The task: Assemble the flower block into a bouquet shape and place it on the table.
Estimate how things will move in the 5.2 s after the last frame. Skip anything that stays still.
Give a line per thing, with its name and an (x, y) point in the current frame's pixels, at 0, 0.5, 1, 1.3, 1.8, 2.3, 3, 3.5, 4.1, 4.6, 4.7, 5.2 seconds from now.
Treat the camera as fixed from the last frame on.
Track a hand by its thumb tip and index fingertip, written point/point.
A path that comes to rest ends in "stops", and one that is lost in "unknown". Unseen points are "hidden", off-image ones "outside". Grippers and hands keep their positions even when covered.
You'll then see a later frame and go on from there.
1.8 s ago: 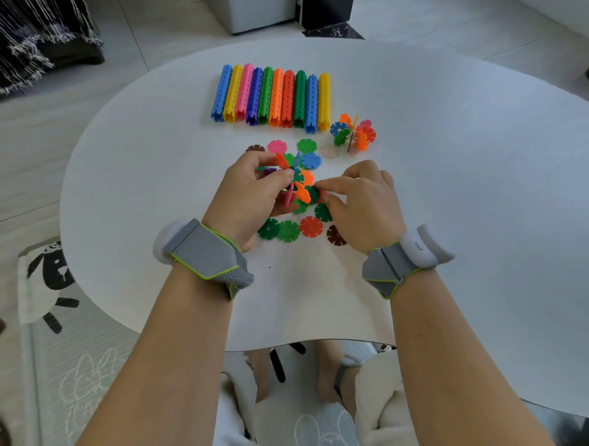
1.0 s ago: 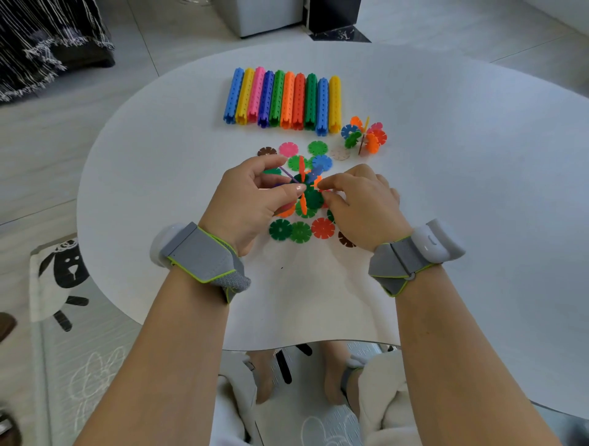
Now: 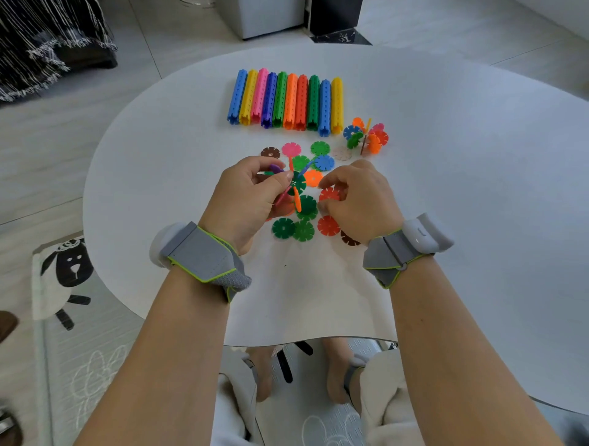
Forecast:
multicolored snowflake-disc flower: (293, 181) (282, 174) (283, 174) (282, 175) (283, 177) stops
red snowflake disc: (330, 196) (314, 185) (305, 181) (301, 181) (294, 189) (293, 192) (293, 193) (291, 191) (291, 195) (286, 188) (286, 189) (286, 195)
light green snowflake disc: (304, 231) (304, 231) (304, 231) (304, 231) (304, 231) (304, 231) (303, 222) (301, 220) (301, 183) (303, 180) (302, 182) (296, 186)
left hand: (287, 174)/(288, 165) (274, 164)/(279, 159) (273, 158)/(282, 159) (274, 159)/(285, 158) (270, 152)/(287, 159) (275, 165)/(284, 162) (264, 164)/(263, 153) (263, 161)/(265, 151) (273, 159)/(285, 159) (266, 155)/(277, 158) (266, 153)/(277, 161) (270, 158)/(280, 167)
right hand: (320, 198)/(318, 178) (308, 191)/(312, 184) (309, 182)/(308, 185) (305, 183)/(308, 188) (303, 188)/(301, 194) (302, 188)/(302, 196) (295, 224)/(302, 214) (291, 223)/(299, 210) (306, 190)/(307, 186) (310, 184)/(308, 179) (309, 185)/(306, 180) (304, 191)/(301, 185)

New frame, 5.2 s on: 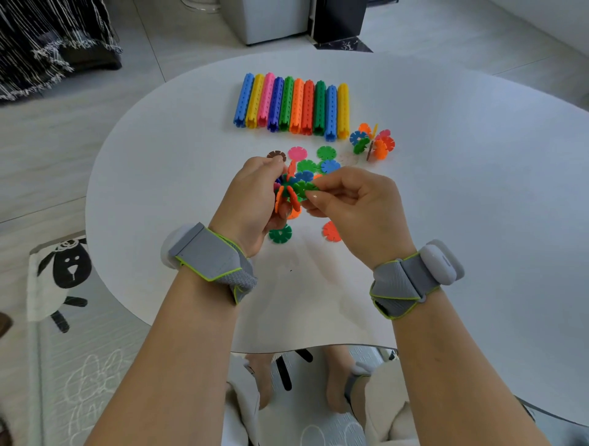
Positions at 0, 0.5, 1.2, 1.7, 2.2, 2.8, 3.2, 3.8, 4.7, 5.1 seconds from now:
multicolored snowflake-disc flower: (289, 185) (290, 188) (371, 166) (380, 173) stops
light green snowflake disc: (305, 190) (298, 191) (383, 172) (394, 180) (382, 179) stops
dark green snowflake disc: hidden hidden (353, 220) (353, 220) (353, 220) (345, 216) (341, 218) (345, 211) (305, 174) (299, 170)
brown snowflake disc: hidden hidden (360, 243) (360, 243) (360, 243) (363, 229) (361, 225) (365, 218) (320, 169) (319, 174)
left hand: (278, 161)/(287, 171) (279, 163)/(288, 173) (343, 146)/(353, 142) (364, 170)/(365, 149) (356, 213)/(349, 193) (361, 218)/(353, 199) (348, 214)/(346, 202) (354, 206)/(353, 195) (302, 161)/(300, 173) (293, 158)/(298, 167)
right hand: (312, 195)/(310, 189) (306, 197)/(302, 196) (391, 176)/(383, 175) (404, 183)/(398, 168) (366, 215)/(373, 209) (354, 232)/(364, 219) (355, 226)/(358, 212) (360, 219)/(357, 216) (324, 170)/(315, 167) (323, 176)/(314, 180)

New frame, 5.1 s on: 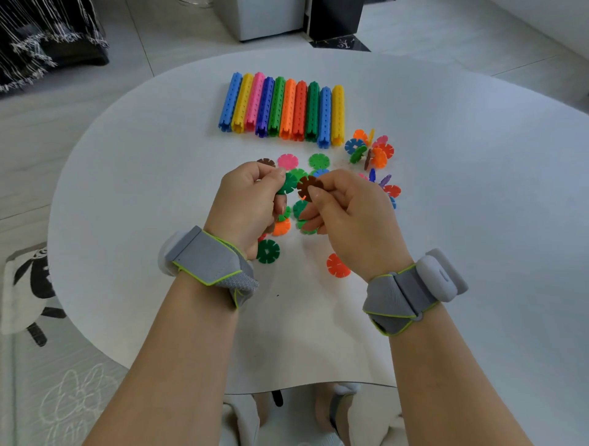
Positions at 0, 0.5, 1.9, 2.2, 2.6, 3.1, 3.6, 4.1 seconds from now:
dark green snowflake disc: (287, 183) (294, 189) (272, 185) (275, 188) (274, 190) (274, 193) (277, 195) hidden
brown snowflake disc: (309, 188) (313, 193) (278, 200) (279, 204) (270, 206) (269, 210) (272, 212) (267, 214)
dark green snowflake disc: (302, 211) (302, 211) (302, 211) (306, 207) (288, 199) (285, 202) (281, 203) (273, 205)
left hand: (280, 169)/(286, 180) (292, 173)/(296, 184) (269, 173)/(273, 183) (272, 174)/(278, 188) (267, 174)/(280, 192) (269, 175)/(276, 197) (271, 177)/(275, 204) (258, 178)/(262, 207)
right hand: (314, 189)/(304, 194) (318, 193)/(309, 197) (297, 203)/(304, 185) (306, 198)/(308, 195) (299, 200)/(291, 191) (293, 202)/(295, 202) (291, 203)/(292, 206) (270, 200)/(280, 185)

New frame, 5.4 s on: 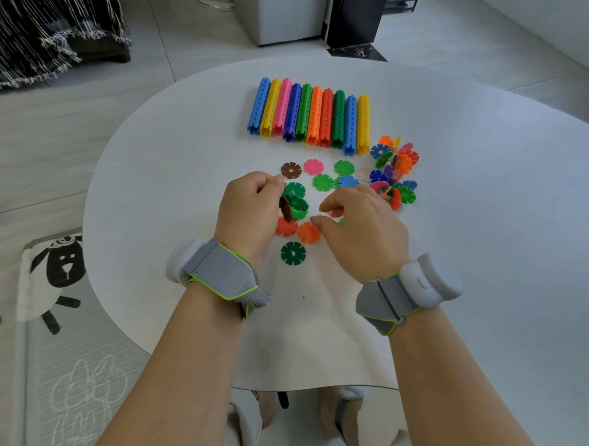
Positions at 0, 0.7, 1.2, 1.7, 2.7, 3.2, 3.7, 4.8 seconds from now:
brown snowflake disc: (285, 209) (288, 212) (288, 219) (289, 221) hidden hidden hidden hidden
dark green snowflake disc: (297, 202) (301, 205) (300, 213) (302, 213) (299, 216) (303, 206) (303, 206) (270, 198)
orange snowflake disc: (309, 233) (324, 217) (315, 203) (318, 203) (313, 207) (317, 196) (315, 195) (282, 197)
left hand: (277, 172)/(282, 197) (284, 175)/(284, 202) (290, 176)/(290, 204) (294, 177)/(297, 204) (296, 181)/(295, 205) (298, 167)/(325, 185) (301, 167)/(320, 193) (268, 173)/(278, 177)
right hand: (312, 209)/(317, 201) (317, 212)/(327, 208) (317, 208)/(323, 202) (322, 207)/(327, 204) (316, 212)/(321, 210) (316, 203)/(324, 200) (315, 201)/(322, 200) (285, 217)/(292, 200)

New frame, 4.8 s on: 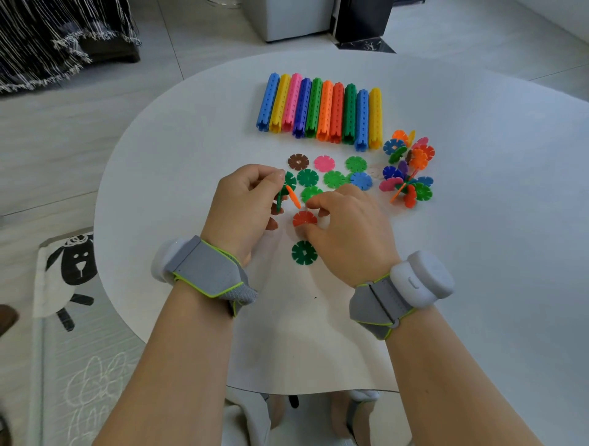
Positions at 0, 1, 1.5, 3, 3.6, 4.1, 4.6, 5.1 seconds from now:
dark green snowflake disc: (288, 182) (289, 185) (291, 186) (309, 181) (292, 181) (298, 189) (298, 189) hidden
orange snowflake disc: (293, 196) (287, 199) (289, 200) (306, 195) (283, 199) (290, 197) (290, 195) hidden
red snowflake disc: (305, 220) (312, 193) (310, 194) (319, 188) (298, 196) (301, 207) (301, 205) (307, 211)
dark green snowflake disc: (305, 252) (305, 252) (305, 252) (305, 252) (307, 246) (317, 197) stops
left hand: (278, 171)/(288, 174) (270, 160)/(294, 179) (273, 159)/(296, 179) (298, 165)/(287, 151) (283, 166)/(276, 160) (286, 167)/(297, 172) (286, 164)/(297, 176) (296, 175)/(298, 188)
right hand: (296, 216)/(302, 198) (315, 193)/(317, 188) (313, 200)/(316, 196) (325, 191)/(320, 183) (293, 250)/(307, 232) (329, 201)/(317, 196) (323, 198)/(320, 203) (323, 202)/(321, 213)

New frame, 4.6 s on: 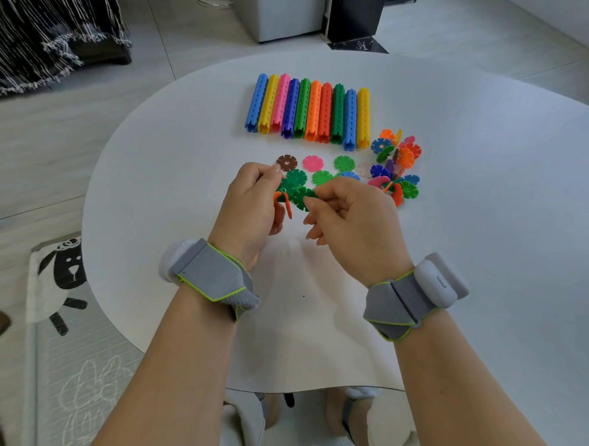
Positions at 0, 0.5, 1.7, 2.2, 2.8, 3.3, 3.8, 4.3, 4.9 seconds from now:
dark green snowflake disc: (285, 189) hidden (337, 207) (338, 214) (302, 198) (289, 197) (293, 201) (304, 189) hidden
red snowflake disc: (288, 205) (293, 211) (332, 225) (326, 223) (289, 208) hidden hidden hidden hidden
dark green snowflake disc: (304, 198) (303, 197) (349, 226) (350, 237) (305, 218) (290, 216) (295, 218) (304, 207) (294, 209)
red snowflake disc: hidden hidden (365, 266) (376, 243) (324, 211) (310, 205) (310, 207) (316, 195) (307, 209)
left hand: (273, 165)/(284, 177) (282, 175)/(285, 188) (327, 192)/(326, 184) (329, 195)/(340, 195) (293, 173)/(305, 171) (277, 172)/(292, 171) (283, 175)/(294, 178) (297, 165)/(308, 166) (292, 169)/(298, 169)
right hand: (309, 198)/(306, 202) (310, 202)/(308, 212) (352, 267)/(360, 241) (368, 242)/(377, 242) (323, 205)/(321, 227) (307, 200)/(315, 224) (309, 202)/(319, 228) (316, 193)/(314, 214) (336, 195)/(345, 187)

